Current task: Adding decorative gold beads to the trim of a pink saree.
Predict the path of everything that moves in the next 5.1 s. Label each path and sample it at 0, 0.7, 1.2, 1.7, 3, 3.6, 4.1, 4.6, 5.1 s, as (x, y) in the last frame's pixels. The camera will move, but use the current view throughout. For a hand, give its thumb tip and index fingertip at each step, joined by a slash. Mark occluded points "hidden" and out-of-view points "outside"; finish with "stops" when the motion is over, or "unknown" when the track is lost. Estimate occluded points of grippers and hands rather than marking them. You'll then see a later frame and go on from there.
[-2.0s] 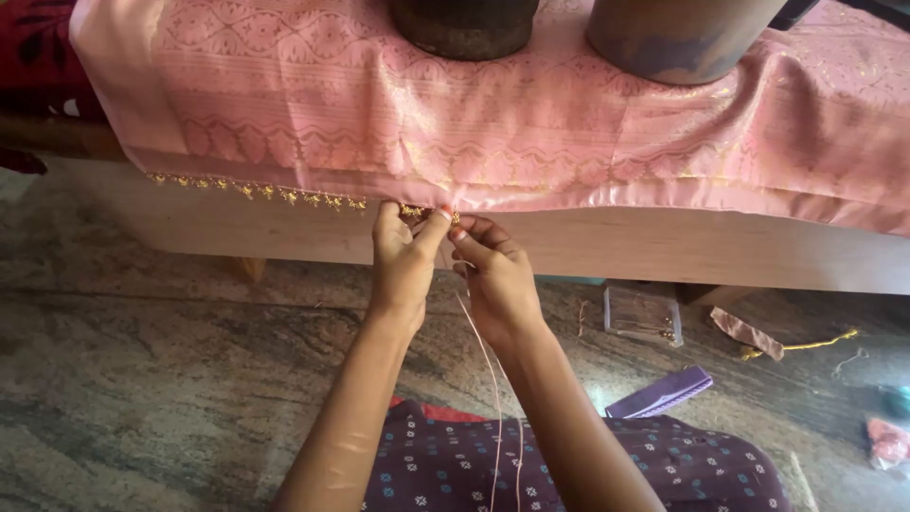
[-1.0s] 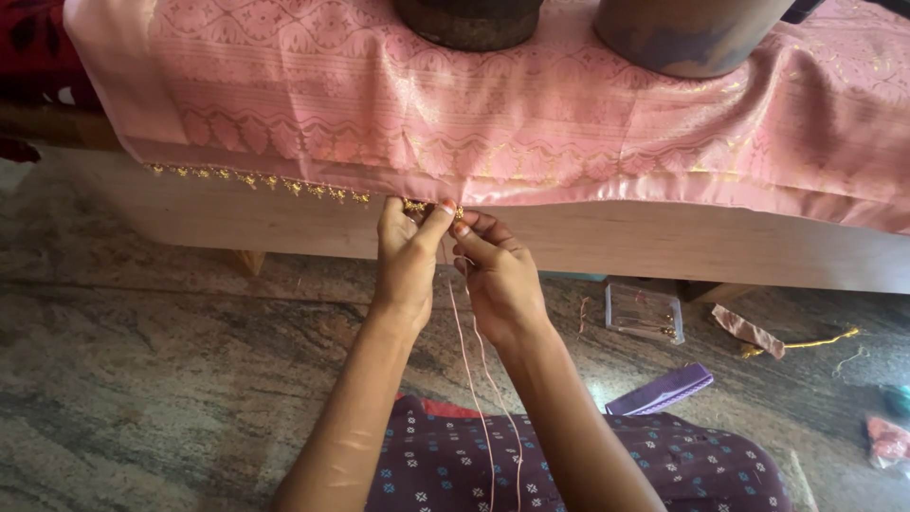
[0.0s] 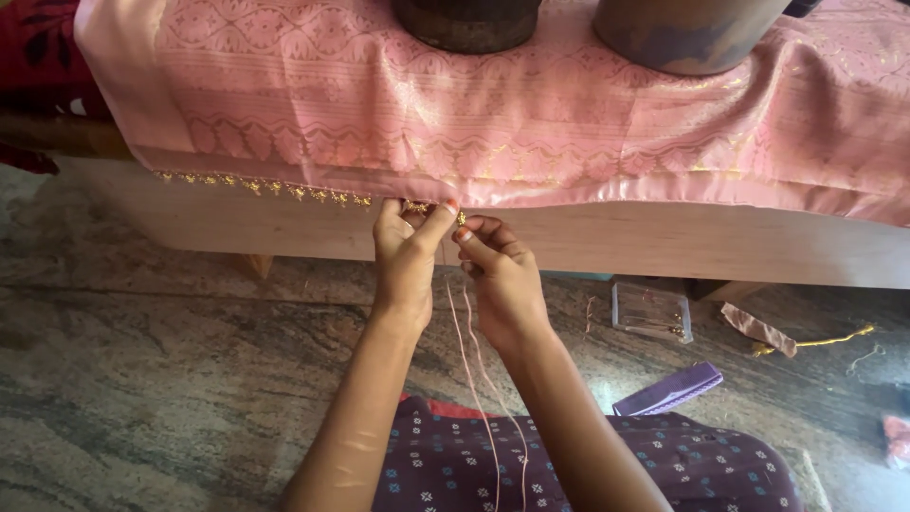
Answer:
pink thread with needle: (475, 381) (481, 384) (486, 382) (491, 375) (508, 347) (499, 314) (522, 389) (502, 315) (492, 319)
pink saree with gold bead trim: (466, 119) (467, 119) (467, 119) (474, 117) (474, 108) (511, 120) (544, 147) (538, 133) (515, 139)
left hand: (449, 205)/(436, 192) (451, 204)/(438, 187) (451, 203)/(438, 187) (423, 187)/(433, 195) (429, 193)/(442, 185) (445, 191)/(458, 197) (440, 209)/(451, 214) (428, 201)/(433, 197) (429, 210)/(441, 213)
right hand: (462, 235)/(465, 225) (465, 233)/(465, 225) (465, 231)/(465, 224) (469, 228)/(467, 222) (460, 190)/(463, 183) (564, 409)/(565, 412) outside (484, 245)/(482, 230) (510, 315)/(519, 315)

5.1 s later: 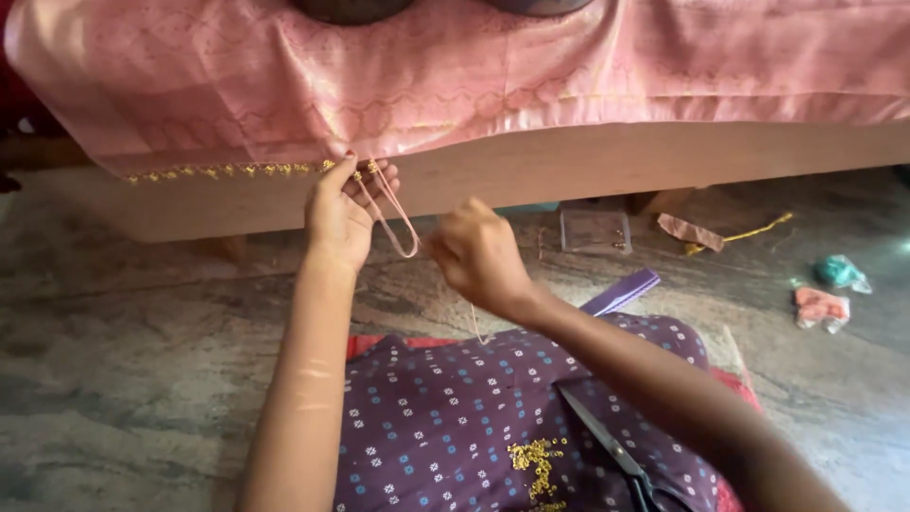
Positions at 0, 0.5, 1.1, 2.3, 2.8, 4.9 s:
pink thread with needle: (415, 250) (462, 315) (477, 309) (479, 320) (475, 323) (483, 287)
pink saree with gold bead trim: (419, 78) (443, 78) (444, 76) (448, 74) (449, 77) (455, 83)
left hand: (349, 159)/(362, 162) (360, 174)/(375, 180) (384, 193)/(385, 186) (361, 197)/(359, 199) (362, 199)/(358, 200) (362, 212)/(366, 208)
right hand: (431, 244)/(440, 243) (542, 442)/(543, 435) (542, 338)/(553, 337) (407, 163)/(394, 159) (410, 163)/(394, 160) unknown

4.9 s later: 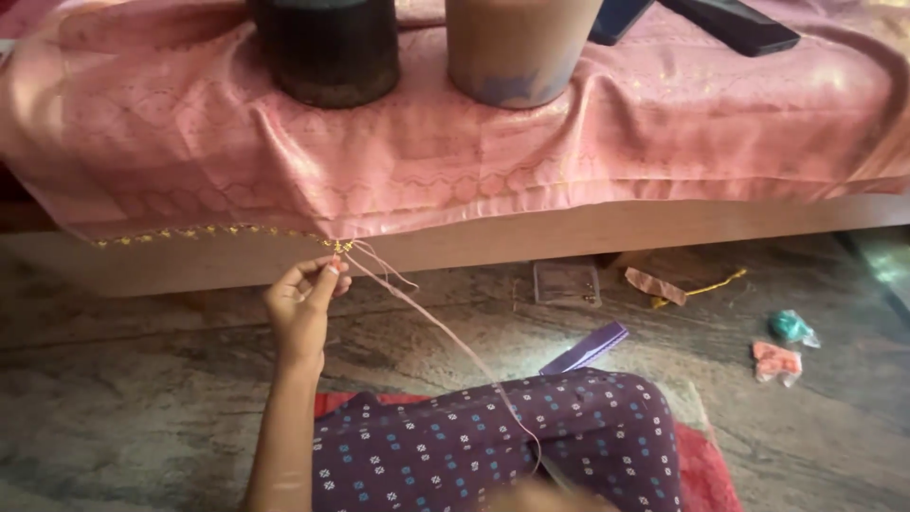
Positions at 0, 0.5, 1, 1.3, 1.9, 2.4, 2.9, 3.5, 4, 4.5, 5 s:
pink thread with needle: (452, 338) (454, 337) (422, 320) (353, 260) (430, 361) (434, 358) (460, 413) (460, 394) (489, 421) (424, 371) (416, 387)
left hand: (331, 265)/(335, 260) (327, 263)/(330, 257) (336, 263)/(339, 258) (334, 268)/(337, 261) (338, 268)/(343, 265) (338, 272)/(343, 267) (345, 271)/(348, 268) (340, 268)/(345, 266) (341, 265)/(347, 265) (352, 269)/(354, 272) (349, 257)/(357, 265)

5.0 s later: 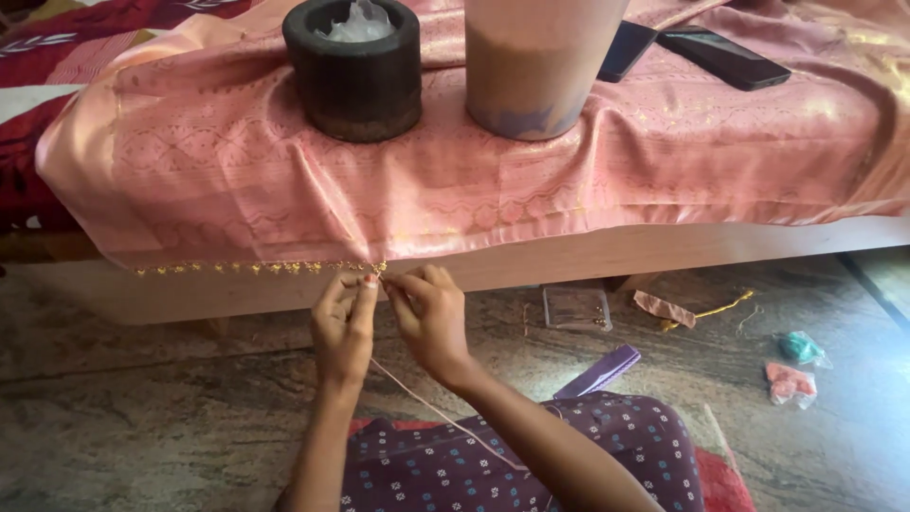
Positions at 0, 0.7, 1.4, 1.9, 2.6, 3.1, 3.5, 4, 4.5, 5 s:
pink thread with needle: (434, 410) (434, 386) (438, 389) (399, 365) (398, 413) (396, 386) (411, 390) (439, 382) (410, 374) (387, 404)
left hand: (370, 281)/(377, 289) (367, 267)/(369, 273) (376, 269)/(380, 269) (364, 296)/(366, 285) (361, 302)/(363, 302) (353, 273)/(371, 286) (358, 267)/(365, 295) (375, 278)/(375, 268) (363, 274)/(369, 272) (352, 305)/(353, 308)
right hand: (389, 287)/(387, 277) (394, 281)/(387, 273) (394, 258)/(406, 232) (390, 294)/(386, 291) (380, 292)/(374, 291) (383, 298)/(378, 290) (381, 298)/(370, 286) (392, 269)/(388, 268) (388, 286)/(377, 271) (389, 294)/(385, 297)

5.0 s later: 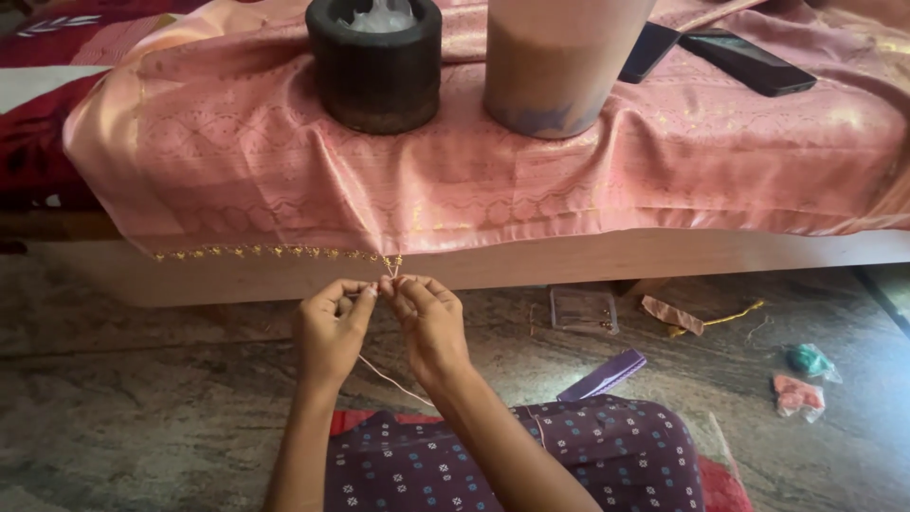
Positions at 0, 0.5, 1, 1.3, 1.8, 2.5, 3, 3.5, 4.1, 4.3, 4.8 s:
pink thread with needle: (401, 387) (388, 365) (392, 381) (396, 379) (380, 355) (396, 342) (414, 393) (422, 375) (413, 375) (416, 373) (391, 392)
left hand: (370, 289)/(370, 293) (363, 288)/(367, 292) (358, 283)/(363, 288) (359, 285)/(364, 290) (358, 280)/(365, 288) (375, 260)/(384, 270) (384, 271)/(386, 260) (389, 269)/(394, 261) (383, 270)/(387, 262) (377, 274)/(381, 262) (361, 295)/(365, 293)
right hand: (406, 280)/(403, 283) (407, 276)/(395, 279) (410, 274)/(393, 278) (411, 275)/(394, 278) (399, 284)/(400, 281) (393, 279)/(389, 270) (403, 256)/(395, 261) (409, 261)/(401, 270) (397, 276)/(400, 262) (395, 278)/(399, 267) (414, 275)/(412, 279)

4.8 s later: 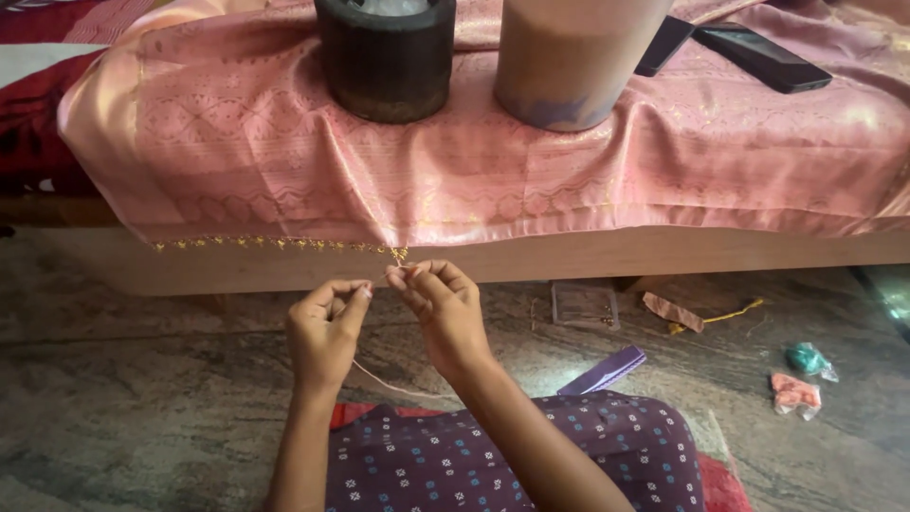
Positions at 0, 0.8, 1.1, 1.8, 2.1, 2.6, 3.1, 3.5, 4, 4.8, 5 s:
pink thread with needle: (395, 388) (397, 372) (407, 333) (402, 353) (403, 362) (418, 352) (439, 361) (434, 354) (427, 358) (409, 351) hidden
left hand: (366, 289)/(369, 286) (375, 290)/(381, 289) (386, 270)/(391, 273) (384, 265)/(390, 273) (389, 269)/(391, 271) (385, 267)/(387, 267) (394, 269)/(397, 266) (397, 268)/(398, 268) (400, 273)/(400, 274) (383, 270)/(386, 263) (382, 247)/(388, 253)
right hand: (420, 269)/(418, 273) (412, 262)/(408, 263) (406, 283)/(405, 264) (401, 277)/(400, 271) (403, 280)/(403, 272) (417, 266)/(416, 266) (429, 261)/(426, 261) (424, 262)/(421, 264) (409, 264)/(403, 267) (404, 259)/(399, 268) (403, 258)/(395, 270)

